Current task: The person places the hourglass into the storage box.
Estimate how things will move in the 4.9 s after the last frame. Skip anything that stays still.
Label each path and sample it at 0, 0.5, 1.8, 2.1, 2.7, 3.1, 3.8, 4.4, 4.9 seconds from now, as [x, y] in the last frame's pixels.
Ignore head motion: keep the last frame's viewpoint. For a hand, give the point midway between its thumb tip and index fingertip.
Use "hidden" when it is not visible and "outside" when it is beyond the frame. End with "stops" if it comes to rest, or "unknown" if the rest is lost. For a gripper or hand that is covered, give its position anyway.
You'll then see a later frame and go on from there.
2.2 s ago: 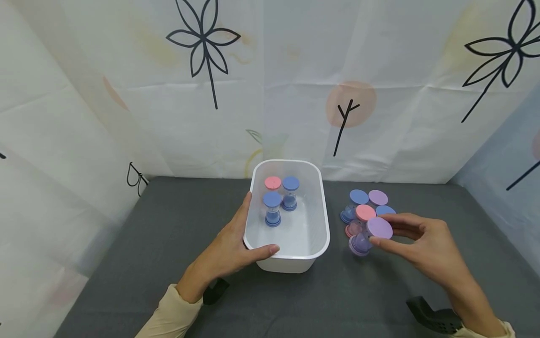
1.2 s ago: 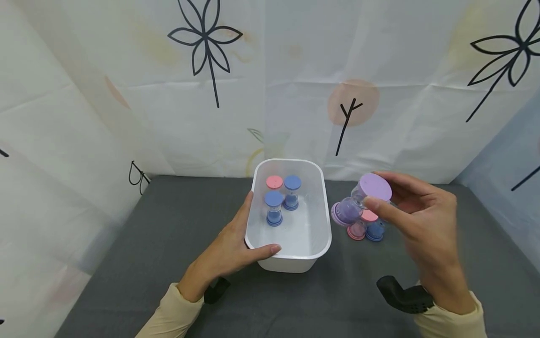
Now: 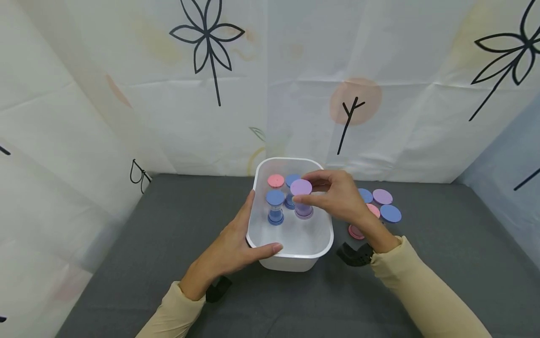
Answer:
purple hourglass: [303, 200] [300, 203] [295, 208] stops
right hand: [297, 192] [293, 198] [291, 203] [291, 202] [302, 200] [327, 203] [369, 205] [390, 203] [395, 207]

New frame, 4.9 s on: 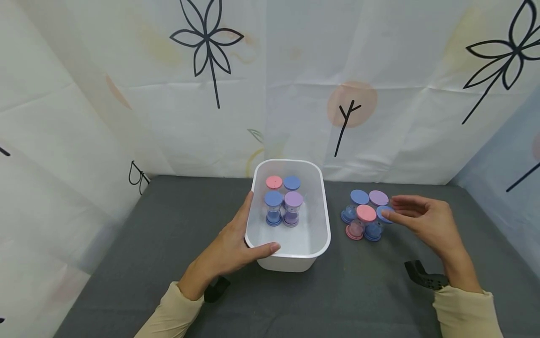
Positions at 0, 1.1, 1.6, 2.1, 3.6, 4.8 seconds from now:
blue hourglass: [379, 223] [380, 224] [379, 223] [386, 220] [384, 214] [291, 210]
right hand: [390, 208] [383, 217] [382, 219] [391, 214] [397, 208] [290, 205]

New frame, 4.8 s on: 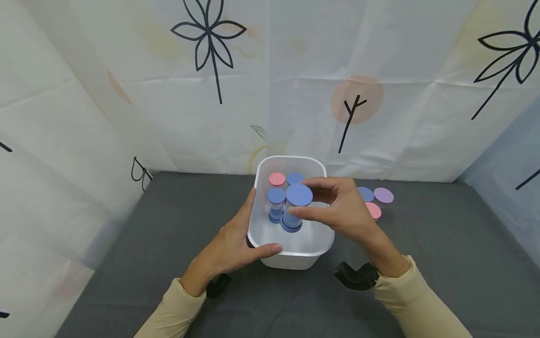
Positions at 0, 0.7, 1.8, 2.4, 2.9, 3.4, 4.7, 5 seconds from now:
blue hourglass: [294, 208] [274, 221] stops
right hand: [293, 202] [265, 215] [267, 231] [269, 229] [271, 225] [270, 225] [301, 211] [327, 208]

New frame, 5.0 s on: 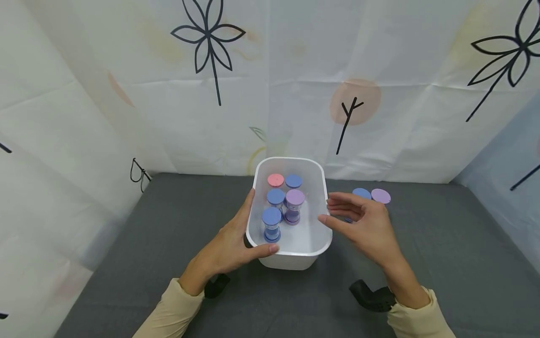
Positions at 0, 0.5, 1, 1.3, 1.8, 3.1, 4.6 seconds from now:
pink hourglass: [362, 221] [362, 221] [362, 221] [362, 221] [362, 221] [366, 221] [359, 198]
right hand: [325, 208] [356, 198] [377, 198] [373, 203] [366, 211] [369, 213] [373, 195]

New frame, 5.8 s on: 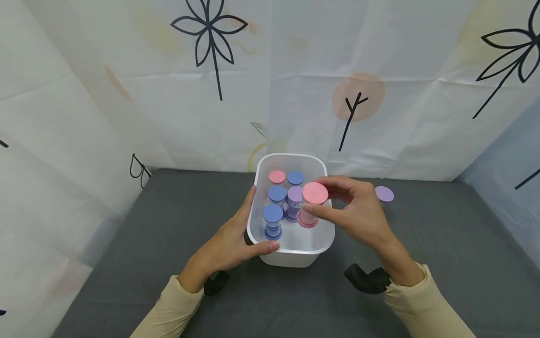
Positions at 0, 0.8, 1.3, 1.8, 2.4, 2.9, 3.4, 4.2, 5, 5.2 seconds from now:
pink hourglass: [311, 206] [298, 222] [297, 224] [294, 224] stops
right hand: [309, 200] [293, 217] [293, 224] [293, 223] [295, 221] [292, 218] [298, 218] [351, 193] [384, 186] [385, 186]

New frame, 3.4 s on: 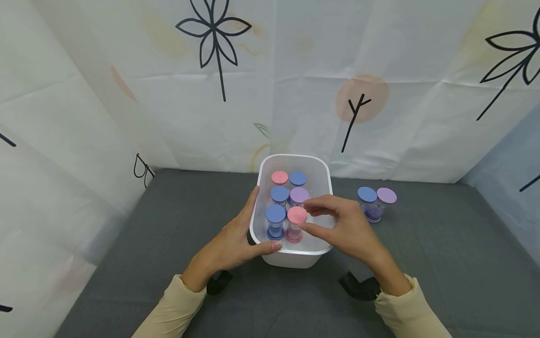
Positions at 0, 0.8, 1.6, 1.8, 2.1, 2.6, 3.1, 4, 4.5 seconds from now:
purple hourglass: [380, 206] [380, 206] [380, 206] [380, 206] [380, 206] [380, 206] [378, 206] [382, 201] [391, 192]
right hand: [301, 219] [353, 194] [387, 188] [388, 188] [389, 190] [387, 193] [384, 197] [391, 194] [403, 186]

